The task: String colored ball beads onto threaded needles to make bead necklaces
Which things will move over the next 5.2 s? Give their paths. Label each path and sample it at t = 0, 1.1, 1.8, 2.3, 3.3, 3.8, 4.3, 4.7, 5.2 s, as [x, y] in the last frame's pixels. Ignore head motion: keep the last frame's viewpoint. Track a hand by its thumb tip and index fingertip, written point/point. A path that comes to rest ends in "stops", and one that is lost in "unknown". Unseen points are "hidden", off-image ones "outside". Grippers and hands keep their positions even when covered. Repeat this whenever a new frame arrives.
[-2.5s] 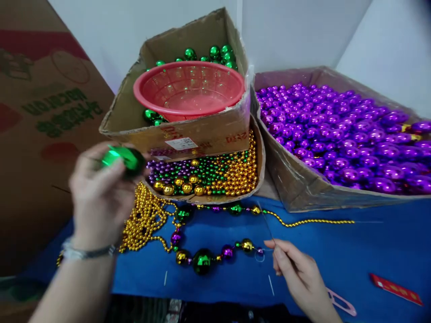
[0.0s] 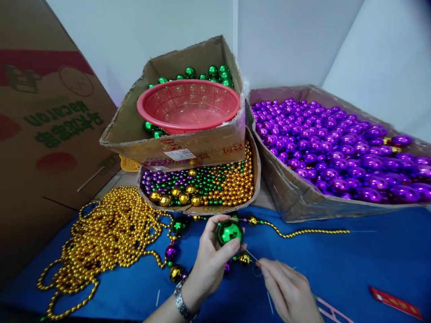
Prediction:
long needle with white thread: [248, 253] [252, 232] [251, 226] [252, 227] [257, 228] [262, 222] [268, 216] [255, 223] [255, 222]
large green ball bead: [230, 234] [263, 246] [261, 240] [259, 238] [270, 245] [276, 243] [283, 242] [270, 243] [272, 244]
small gold bead: hidden hidden [238, 205] [247, 219] [259, 230] [265, 226] [272, 222] [256, 224] [257, 225]
purple ball bead: hidden hidden hidden hidden hidden hidden [262, 185] [245, 200] [245, 201]
left hand: [239, 240]/[229, 220] [235, 185]/[234, 185] [237, 202]/[241, 200] [251, 221]/[246, 205] [251, 197]/[259, 193] [321, 177]/[317, 166] [263, 179]/[262, 177] [243, 194]/[245, 193] [244, 196]/[244, 193]
right hand: [268, 273]/[257, 264] [279, 269]/[272, 273] [276, 264]/[271, 269] [273, 259]/[267, 261] [282, 254]/[280, 271] unknown

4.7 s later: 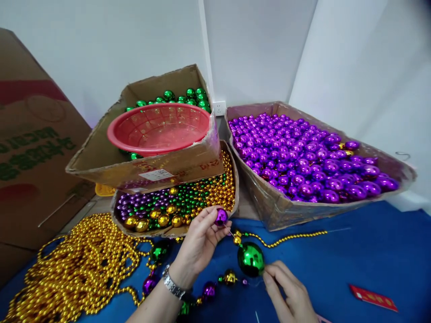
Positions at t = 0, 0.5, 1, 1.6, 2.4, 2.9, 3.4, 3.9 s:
purple ball bead: [221, 217] [221, 218] [220, 223] [223, 229] stops
left hand: [218, 211]/[221, 209] [218, 214]/[220, 209] [220, 222]/[220, 215] [225, 227]/[224, 220] [224, 229]/[223, 221] [224, 229]/[220, 222] [226, 233]/[220, 223] [221, 228]/[220, 223]
right hand: [267, 276]/[262, 284] [268, 278]/[263, 282] [267, 280]/[259, 275] [259, 275]/[255, 285] [261, 275]/[261, 266] [262, 282]/[260, 270] [264, 278]/[262, 262] [265, 278]/[263, 261]

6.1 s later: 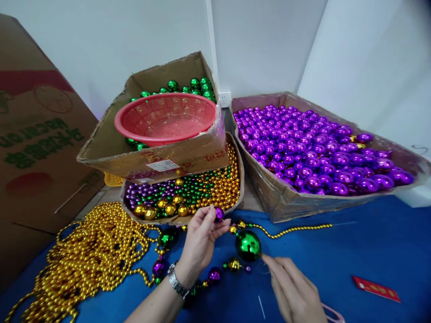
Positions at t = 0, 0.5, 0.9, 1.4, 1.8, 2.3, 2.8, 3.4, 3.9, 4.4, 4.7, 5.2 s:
long needle with white thread: [235, 231] [238, 234] [240, 236] [241, 237] [240, 236] [239, 235] [244, 236] [243, 237] [242, 230] [239, 240] [253, 219] [248, 224]
large green ball bead: [249, 246] [251, 249] [254, 251] [254, 252] [254, 250] [253, 249] [258, 251] [255, 251] [263, 258] [243, 243] stops
small gold bead: [233, 230] [236, 232] [239, 234] [239, 234] [239, 234] [237, 233] [242, 234] [243, 236] hidden hidden hidden hidden
purple ball bead: [218, 214] [222, 218] [227, 222] [227, 223] [228, 221] [226, 222] [232, 221] [230, 231] [229, 233] [227, 236] [215, 224] [237, 251]
left hand: [217, 210]/[215, 212] [223, 218]/[222, 214] [227, 222]/[225, 216] [229, 222]/[227, 215] [231, 223]/[229, 214] [227, 220]/[225, 219] [234, 219]/[232, 215] [242, 230]/[243, 233] [227, 219]/[229, 227] [230, 223]/[232, 230] [220, 220]/[224, 213] [252, 251]/[257, 251]
right hand: [275, 278]/[262, 257] [271, 273]/[265, 263] [271, 266]/[269, 256] [273, 267]/[269, 261] [271, 265]/[270, 261] [271, 265]/[269, 261] [273, 267]/[272, 257] [270, 261]/[266, 247] [267, 250]/[260, 248] [257, 262]/[247, 255] [268, 250]/[262, 250] [262, 248]/[258, 250]

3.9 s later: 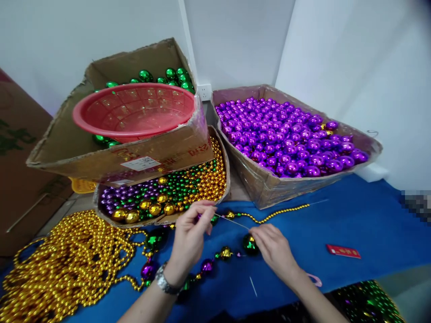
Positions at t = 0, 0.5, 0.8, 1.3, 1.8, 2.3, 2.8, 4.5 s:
long needle with white thread: [229, 220] [226, 229] [239, 208] [234, 213] [283, 160] [238, 227] [233, 236] [236, 227]
large green ball bead: [251, 243] [247, 254] stops
purple ball bead: [216, 225] [214, 227] [201, 217] [226, 240] [214, 229] [203, 218] [199, 213] hidden
left hand: [213, 212]/[215, 218] [216, 215]/[218, 222] [206, 213]/[210, 206] [239, 238]/[244, 237] [229, 232]/[227, 242] [200, 213]/[208, 205] [192, 206]/[201, 200] [256, 251]/[269, 236]
right hand: [254, 235]/[247, 235] [245, 247]/[235, 243] [254, 235]/[249, 236] [249, 234]/[245, 236] [275, 197]/[269, 198] [263, 249]/[257, 249] [255, 258]/[248, 253] [211, 241]/[212, 240]

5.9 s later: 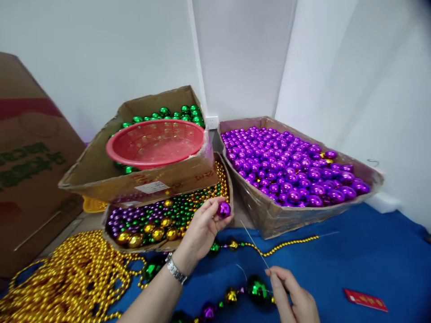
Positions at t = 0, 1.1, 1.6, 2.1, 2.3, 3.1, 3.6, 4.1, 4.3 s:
long needle with white thread: [254, 243] [239, 261] [237, 263] [241, 246] [249, 237] [229, 250] [232, 255] [231, 256] [234, 258]
purple ball bead: [224, 210] [215, 232] [226, 252] [252, 261] [263, 257] [244, 267] [243, 268] [241, 268] [240, 264]
small green bead: hidden hidden hidden hidden hidden [205, 223] [209, 232] [212, 235] [226, 251]
left hand: [222, 205]/[225, 200] [212, 229]/[216, 222] [226, 253]/[224, 233] [194, 216]/[192, 211] [194, 216]/[195, 212] [204, 222]/[206, 218] [208, 228]/[210, 225] [210, 233]/[213, 231] [221, 246]/[223, 239]
right hand: [271, 282]/[266, 274] [260, 291]/[252, 282] [254, 287]/[247, 277] [264, 282]/[258, 274] [274, 276]/[268, 272] [259, 285]/[252, 283] [258, 287]/[251, 285] [255, 285]/[249, 280] [254, 282]/[247, 279]

